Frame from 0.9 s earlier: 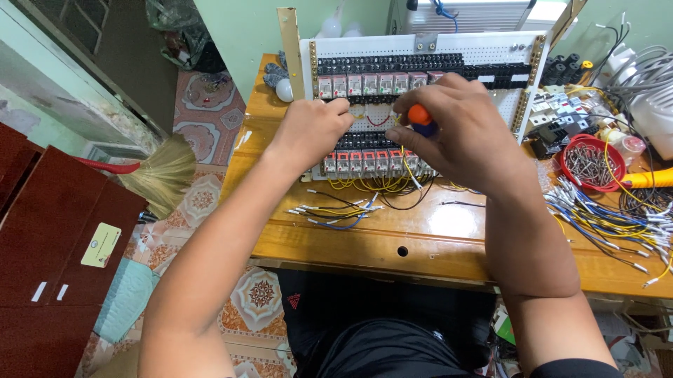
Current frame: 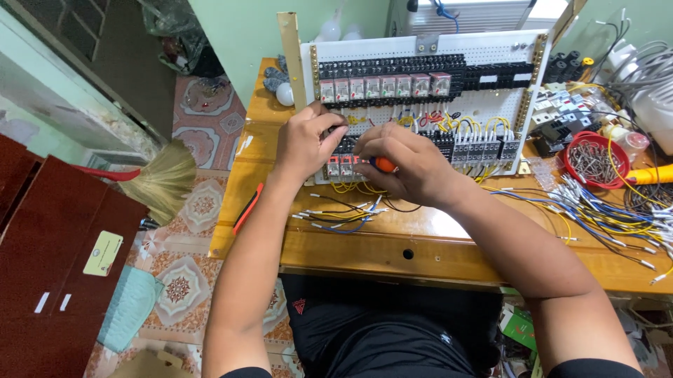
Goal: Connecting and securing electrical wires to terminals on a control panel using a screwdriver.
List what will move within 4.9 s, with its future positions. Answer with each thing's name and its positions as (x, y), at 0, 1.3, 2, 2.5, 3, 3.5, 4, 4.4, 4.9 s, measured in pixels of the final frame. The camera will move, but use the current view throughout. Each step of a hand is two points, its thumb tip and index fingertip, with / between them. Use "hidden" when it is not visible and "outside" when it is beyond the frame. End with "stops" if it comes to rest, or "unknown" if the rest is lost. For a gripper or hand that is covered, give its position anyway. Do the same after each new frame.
orange and blue screwdriver: (381, 164) (360, 175) (354, 178) (354, 177) (359, 167) stops
right hand: (355, 167)/(358, 157) (338, 193)/(344, 180) (336, 190)/(335, 182) (333, 194)/(330, 183) (343, 183)/(335, 166) (344, 185)/(340, 171) (339, 183)/(329, 162) stops

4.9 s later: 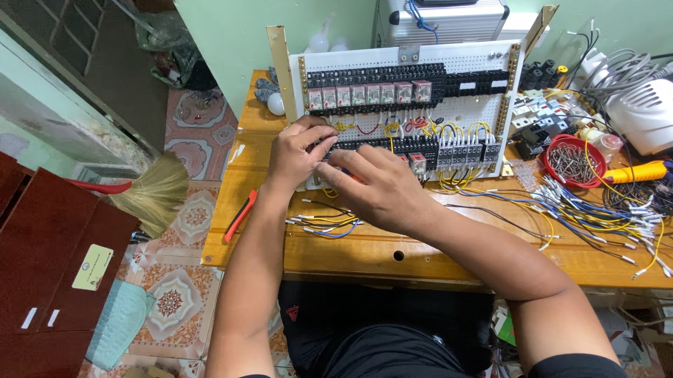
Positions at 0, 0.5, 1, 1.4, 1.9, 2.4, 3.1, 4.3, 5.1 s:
orange and blue screwdriver: (348, 173) (367, 164) (411, 222) (403, 237) (402, 240) (401, 242) (399, 248) (400, 243) (439, 219)
left hand: (334, 137)/(337, 133) (335, 137)/(337, 134) (336, 135)/(338, 132) (336, 134)/(337, 131) (339, 135)/(342, 133) (341, 136)/(343, 133) (340, 137)/(344, 134) (341, 136)/(331, 140) (327, 198)/(327, 199)
right hand: (334, 185)/(319, 166) (362, 169)/(357, 153) (406, 195)/(397, 179) (392, 214)/(382, 199) (389, 220)/(380, 206) (386, 224)/(378, 213) (387, 229)/(379, 221) (391, 225)/(384, 219) (416, 188)/(413, 189)

